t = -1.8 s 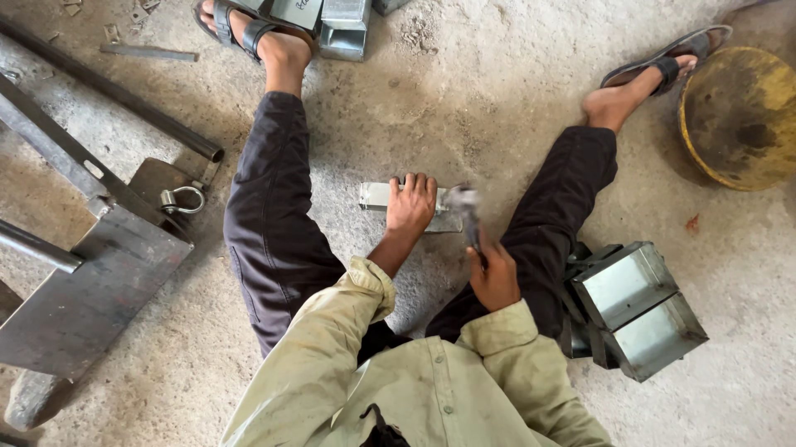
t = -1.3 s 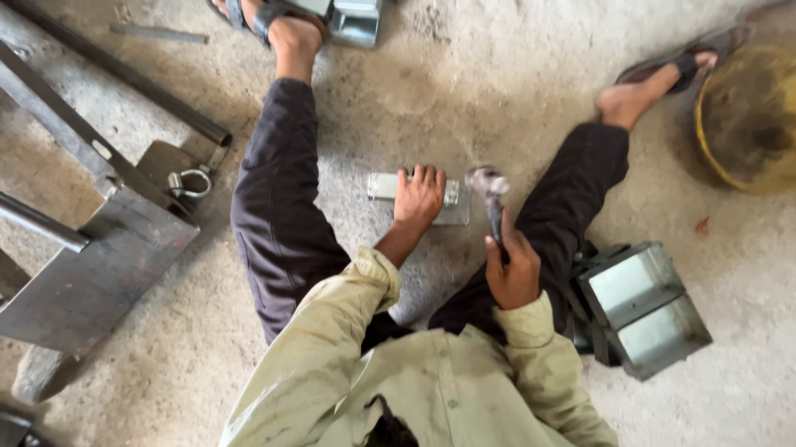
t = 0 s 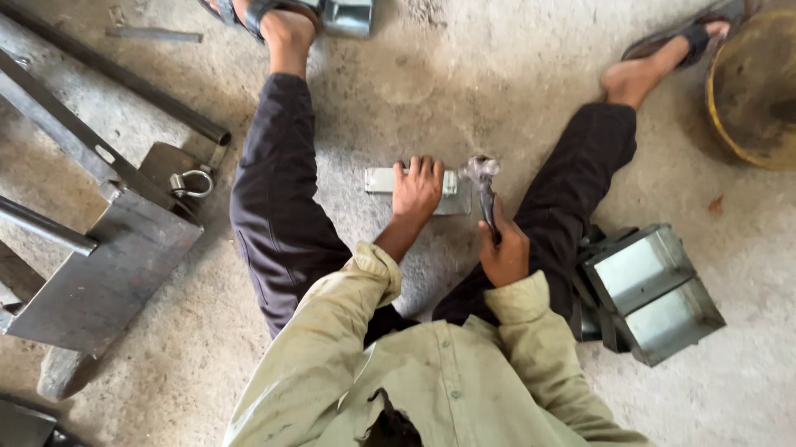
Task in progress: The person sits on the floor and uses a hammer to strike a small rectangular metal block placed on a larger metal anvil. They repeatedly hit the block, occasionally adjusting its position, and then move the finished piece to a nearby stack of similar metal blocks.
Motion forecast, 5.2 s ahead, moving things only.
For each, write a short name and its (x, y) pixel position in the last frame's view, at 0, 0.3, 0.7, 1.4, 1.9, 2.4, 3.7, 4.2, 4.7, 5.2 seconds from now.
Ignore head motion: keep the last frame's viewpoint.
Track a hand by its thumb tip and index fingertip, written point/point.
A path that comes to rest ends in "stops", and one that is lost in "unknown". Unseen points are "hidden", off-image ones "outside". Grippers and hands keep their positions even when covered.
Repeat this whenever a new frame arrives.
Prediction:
ball-peen hammer: (485, 189) (490, 205) (474, 217) (475, 216) (473, 217) (467, 213) (441, 180) (427, 184) (427, 194) (468, 215)
small rectangular sheet-metal box: (410, 181) (405, 201) (405, 202) (399, 206) (371, 206) (399, 204) (410, 220) (409, 222) (402, 221) (406, 215)
left hand: (435, 180)/(434, 174) (421, 179)/(425, 161) (412, 185)/(427, 154) (361, 202)/(354, 176) (373, 234)/(357, 206) (418, 218)/(378, 199) (405, 192)/(401, 181) (405, 191)/(403, 181) (403, 193)/(399, 181) (425, 233)/(390, 209)
right hand: (483, 225)/(496, 197) (485, 236)/(497, 217) (472, 244)/(482, 222) (473, 248)/(484, 224) (473, 248)/(483, 221) (464, 242)/(471, 220) (442, 210)/(452, 191) (430, 211)/(437, 192) (435, 220)/(439, 201) (470, 242)/(475, 226)

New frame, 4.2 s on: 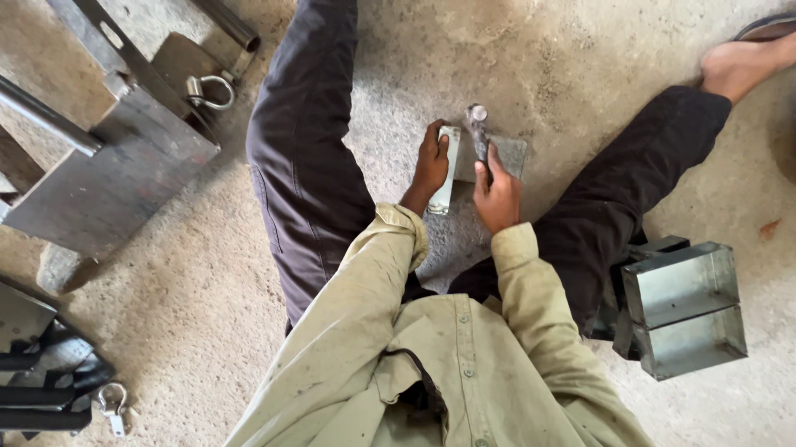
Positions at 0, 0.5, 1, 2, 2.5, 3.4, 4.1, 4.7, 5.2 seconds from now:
ball-peen hammer: (479, 134) (474, 145) (513, 176) (543, 183) (532, 180) (529, 174) (543, 170) (539, 182) (553, 178)
small rectangular sheet-metal box: (443, 169) (435, 166) (442, 161) (465, 148) (455, 128) (457, 128) (461, 128) (462, 126) (448, 148)
left hand: (446, 132)/(446, 119) (443, 134)/(440, 119) (458, 185)/(425, 151) (457, 144)/(458, 119) (469, 165)/(469, 157) (479, 166)/(471, 159) (480, 168)/(471, 162) (481, 164)/(471, 157) (492, 127)/(458, 147)
right hand: (475, 166)/(487, 145) (476, 176)/(486, 154) (509, 207)/(517, 189) (523, 212)/(541, 191) (517, 215)/(541, 188) (515, 208)/(537, 183) (536, 214)/(556, 188) (527, 217)/(544, 194) (538, 228)/(554, 201)

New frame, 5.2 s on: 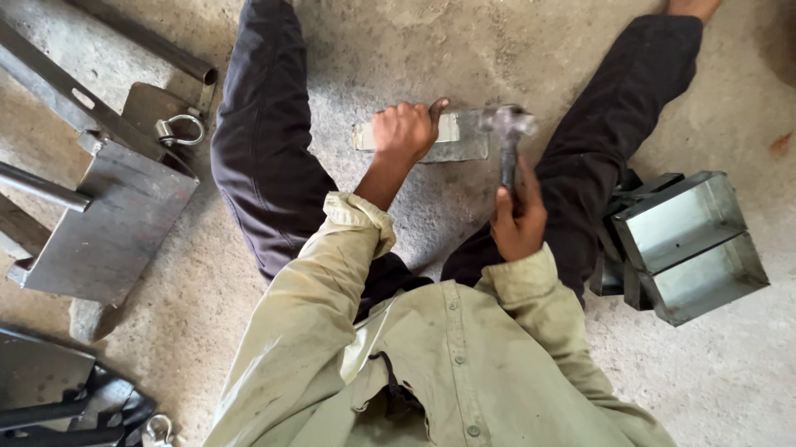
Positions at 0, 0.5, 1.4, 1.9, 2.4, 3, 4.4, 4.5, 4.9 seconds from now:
ball-peen hammer: (509, 140) (529, 124) (485, 154) (483, 178) (451, 180) (484, 167) (480, 146) (478, 147) (472, 147)
small rectangular sheet-metal box: (408, 132) (412, 135) (414, 138) (465, 118) (474, 117) (466, 117) (370, 151) (392, 150) (363, 170)
left hand: (446, 102)/(420, 129) (441, 102)/(424, 127) (443, 103)/(427, 130) (424, 112)/(430, 129) (429, 117)/(445, 121) (428, 106)/(440, 125) (384, 130)/(382, 125) (384, 133)/(382, 127) (374, 170)/(389, 165)
right hand: (502, 194)/(516, 164) (518, 186)/(540, 153) (491, 195)/(499, 174) (482, 233)/(496, 203) (457, 229)/(467, 200) (483, 221)/(495, 191) (477, 184)/(490, 161) stops

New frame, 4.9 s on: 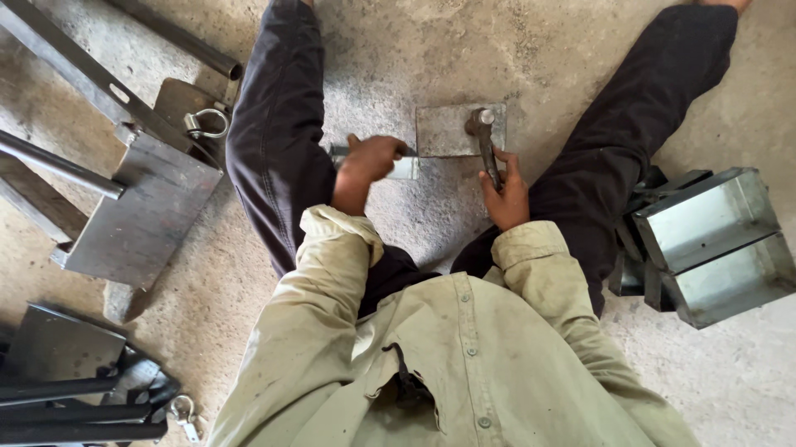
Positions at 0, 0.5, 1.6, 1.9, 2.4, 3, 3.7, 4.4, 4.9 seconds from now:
ball-peen hammer: (484, 138) (483, 139) (448, 154) (451, 158) (464, 164) (460, 162) (454, 165) (465, 154) (488, 134)
small rectangular sheet-metal box: (376, 161) (398, 132) (405, 112) (406, 113) (412, 123) (405, 124) (413, 109) (405, 115) (399, 140)
left hand: (387, 161)/(402, 157) (413, 134)/(413, 109) (419, 101)/(382, 78) (419, 104)/(384, 81) (418, 106)/(386, 82) (412, 111)/(380, 89) (423, 97)/(397, 67) (419, 107)/(386, 79) (406, 133)/(377, 100)
right hand: (483, 173)/(496, 148) (483, 174)/(496, 148) (458, 185)/(464, 161) (458, 191)/(466, 166) (467, 197)/(476, 175) (465, 194)/(474, 171) (458, 196)/(468, 174) (470, 187)/(480, 170) (486, 169)/(493, 154)

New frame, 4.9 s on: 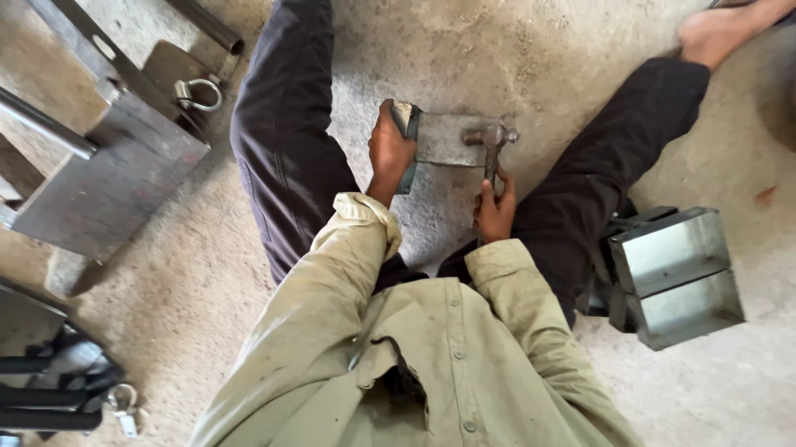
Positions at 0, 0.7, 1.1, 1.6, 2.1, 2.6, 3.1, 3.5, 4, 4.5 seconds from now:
ball-peen hammer: (491, 149) (503, 149) (500, 148) (480, 120) (487, 103) (471, 108) (450, 114) (454, 116) (459, 123) (493, 142)
small rectangular sheet-metal box: (403, 143) (420, 140) (433, 154) (436, 157) (440, 158) (440, 152) (438, 160) (440, 160) (436, 155) (439, 148)
left hand: (410, 136)/(386, 99) (429, 148)/(415, 102) (451, 145)/(424, 112) (449, 138)/(432, 112) (451, 140)/(433, 114) (452, 140)/(432, 114) (452, 140)/(429, 111) (453, 140)/(430, 112) (451, 143)/(431, 117) (457, 168)/(424, 131)
right hand: (485, 183)/(493, 169) (496, 181)/(502, 168) (493, 180)/(500, 169) (475, 161)/(488, 136) (481, 150)/(495, 129) (472, 146)/(479, 131) (455, 148)/(462, 128) (458, 152)/(463, 133) (462, 152)/(470, 137) (494, 178)/(504, 159)

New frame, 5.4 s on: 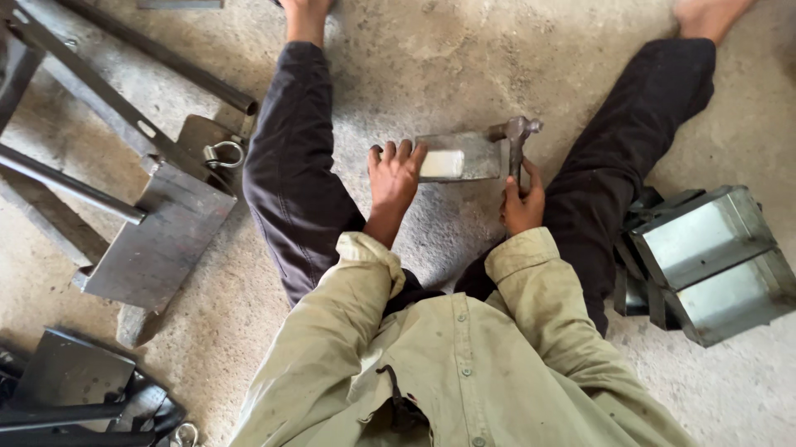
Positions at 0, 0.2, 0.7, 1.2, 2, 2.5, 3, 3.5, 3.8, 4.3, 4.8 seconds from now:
ball-peen hammer: (516, 144) (531, 140) (523, 131) (521, 124) (494, 161) (484, 156) (489, 156) (493, 147) (442, 145) (450, 142) (526, 118)
small rectangular sheet-metal box: (420, 164) (424, 148) (421, 152) (421, 150) (421, 153) (423, 152) (424, 147) (460, 138) (474, 136) (476, 133) (422, 115)
left hand: (407, 158)/(417, 142) (416, 152)/(422, 127) (430, 146)/(435, 134) (433, 142)/(437, 132) (433, 143)/(438, 131) (436, 140)/(440, 127) (436, 142)/(440, 130) (439, 153)/(435, 130) (445, 153)/(440, 133) (448, 153)/(441, 133) (399, 135)/(390, 118)
right hand: (508, 179)/(519, 160) (510, 185)/(533, 160) (507, 194)/(527, 175) (511, 188)/(531, 164) (493, 205)/(509, 185) (486, 200)/(500, 175) (489, 205)/(502, 186) (487, 222)/(508, 183) (451, 208)/(460, 165) (456, 203)/(465, 169) (518, 185)/(535, 151)

